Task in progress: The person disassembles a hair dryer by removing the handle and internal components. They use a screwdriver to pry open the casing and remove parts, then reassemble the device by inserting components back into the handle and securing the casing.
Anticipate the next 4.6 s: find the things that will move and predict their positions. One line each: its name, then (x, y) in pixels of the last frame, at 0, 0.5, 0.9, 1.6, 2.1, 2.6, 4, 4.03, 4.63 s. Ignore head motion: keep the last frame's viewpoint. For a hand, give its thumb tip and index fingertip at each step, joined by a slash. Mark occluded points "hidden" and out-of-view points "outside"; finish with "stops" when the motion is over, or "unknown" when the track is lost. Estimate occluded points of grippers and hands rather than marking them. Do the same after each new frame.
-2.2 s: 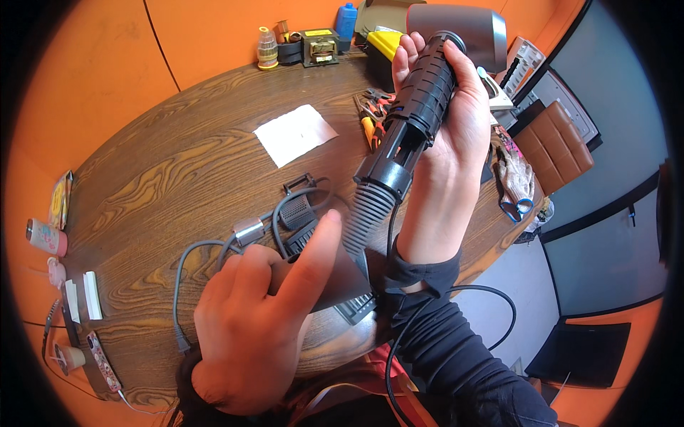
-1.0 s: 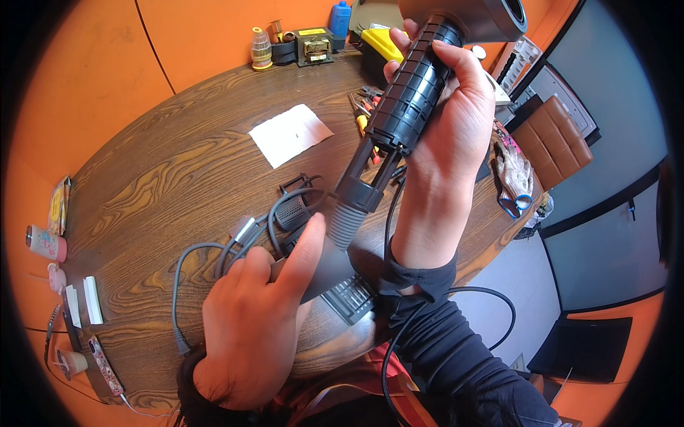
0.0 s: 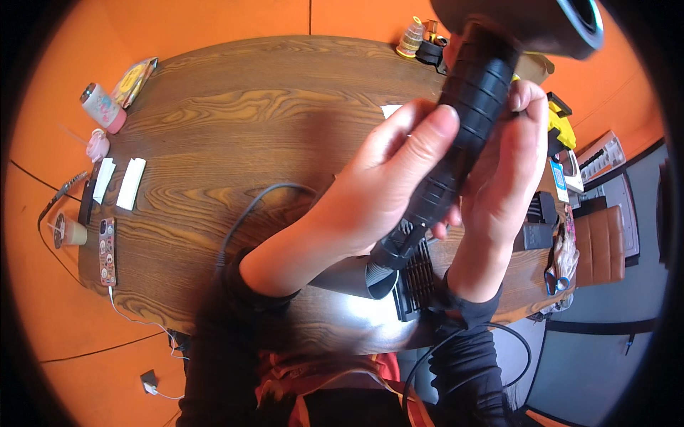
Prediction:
hair dryer with black ribbed inner handle: (476, 91) (229, 113) (206, 155) (188, 168) (192, 170) (186, 170) (181, 175) (181, 175) (168, 181)
grey cylindrical handle sleeve: (351, 275) (304, 231) (304, 253) (271, 261) (279, 261) (279, 262) (283, 259) (281, 260) (268, 247)
slim precision screwdriver: hidden (400, 99) (283, 176) (288, 197) (280, 209) (280, 209) (278, 205) (279, 205) (300, 204)
left hand: (440, 106)/(458, 130) (204, 117)/(246, 106) (194, 155)/(228, 155) (167, 170)/(217, 162) (174, 171)/(210, 165) (176, 172)/(207, 163) (177, 180)/(207, 167) (177, 180)/(209, 167) (180, 185)/(215, 161)
right hand: (515, 110)/(506, 84) (371, 143)/(411, 57) (304, 193)/(285, 163) (307, 215)/(296, 189) (299, 223)/(285, 199) (304, 226)/(294, 198) (314, 234)/(278, 215) (318, 235)/(279, 215) (323, 223)/(301, 190)

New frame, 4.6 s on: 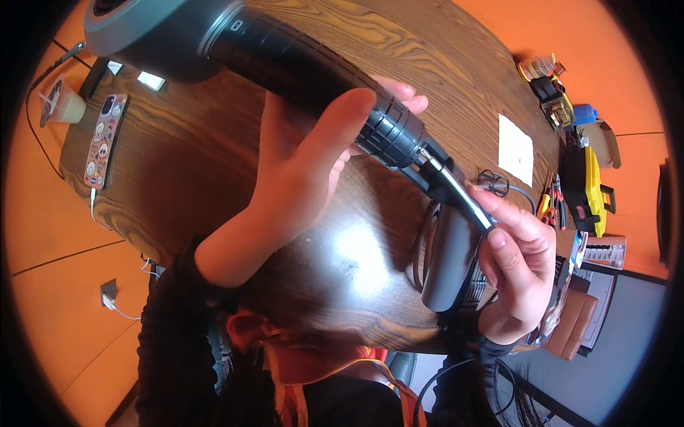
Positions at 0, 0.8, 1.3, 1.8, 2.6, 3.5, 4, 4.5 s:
hair dryer with black ribbed inner handle: (286, 66) (310, 75) stops
slim precision screwdriver: (468, 203) (469, 199) (461, 190) (474, 207) (466, 201) (471, 202) (465, 200) (464, 199)
left hand: (320, 86)/(385, 81) (336, 87)/(380, 88) (361, 97)/(357, 71) (352, 99)/(398, 98) (358, 99)/(383, 84) unknown
right hand: (490, 239)/(479, 188) (494, 210)/(496, 171) (477, 213)/(483, 182) (482, 223)/(483, 204) (475, 219)/(470, 192) (473, 217)/(479, 192) (473, 223)/(475, 192) (474, 214)/(483, 196)

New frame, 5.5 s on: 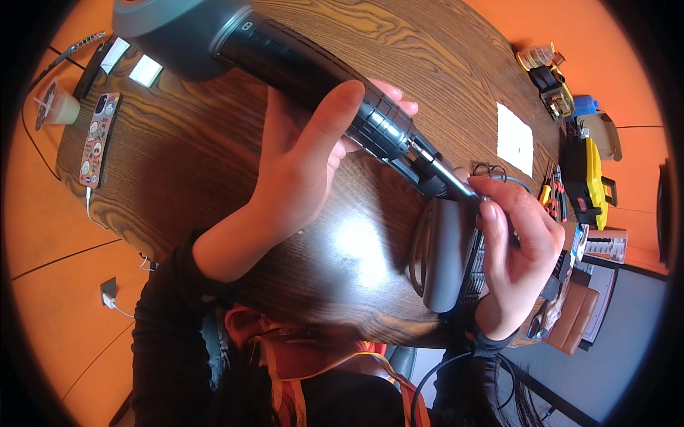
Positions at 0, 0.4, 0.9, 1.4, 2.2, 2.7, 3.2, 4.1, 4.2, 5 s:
hair dryer with black ribbed inner handle: (291, 64) (293, 64) (295, 65) (294, 65) (300, 68) (303, 72) (305, 82) (314, 89) (314, 89) (330, 80)
grey cylindrical handle sleeve: (444, 254) (445, 253) (446, 254) (446, 252) (447, 257) (449, 259) (446, 272) (442, 296) (442, 294) (450, 280)
slim precision screwdriver: (462, 188) (463, 185) (465, 187) (464, 183) (467, 179) (472, 180) (481, 197) (427, 193) (441, 186) (429, 209)
left hand: (328, 79)/(379, 80) (328, 77)/(375, 78) (328, 78)/(376, 77) (338, 83)/(356, 63) (326, 81)/(374, 79) (356, 97)/(360, 65) (374, 118)/(365, 84) (380, 132)/(401, 110) (382, 132)/(403, 112) (404, 169)/(412, 125)
right hand: (468, 207)/(484, 184) (465, 202)/(483, 173) (464, 201)/(478, 176) (467, 195)/(480, 172) (465, 190)/(478, 177) (477, 188)/(485, 176) (440, 193)/(454, 180) (428, 199)/(443, 182) (433, 201)/(447, 181) (440, 191)/(452, 175)

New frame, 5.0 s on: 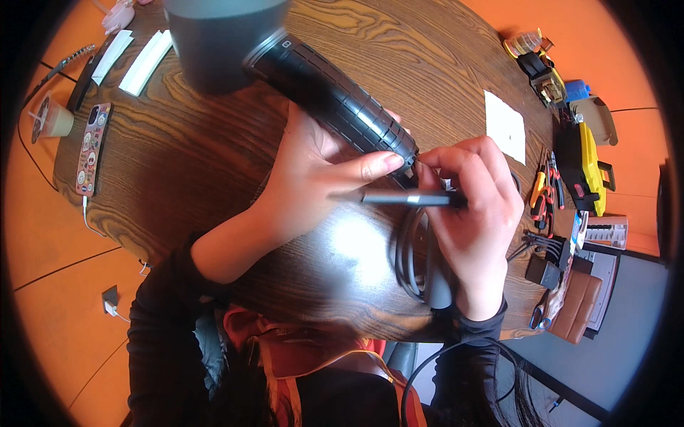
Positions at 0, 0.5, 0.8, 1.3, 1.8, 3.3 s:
grey cylindrical handle sleeve: (438, 271) (451, 249) stops
slim precision screwdriver: (411, 199) (472, 145) (467, 174) (463, 177) (463, 176) (457, 171)
left hand: (384, 160)/(390, 115) (368, 133)/(370, 96) (367, 130)/(371, 92) (367, 133)/(365, 87) (368, 129)/(374, 91) (371, 134)/(369, 91)
right hand: (423, 180)/(433, 163) (487, 166)/(483, 157) (475, 192)/(483, 177) (475, 190)/(481, 175) (472, 190)/(477, 176) (483, 197)/(473, 158)

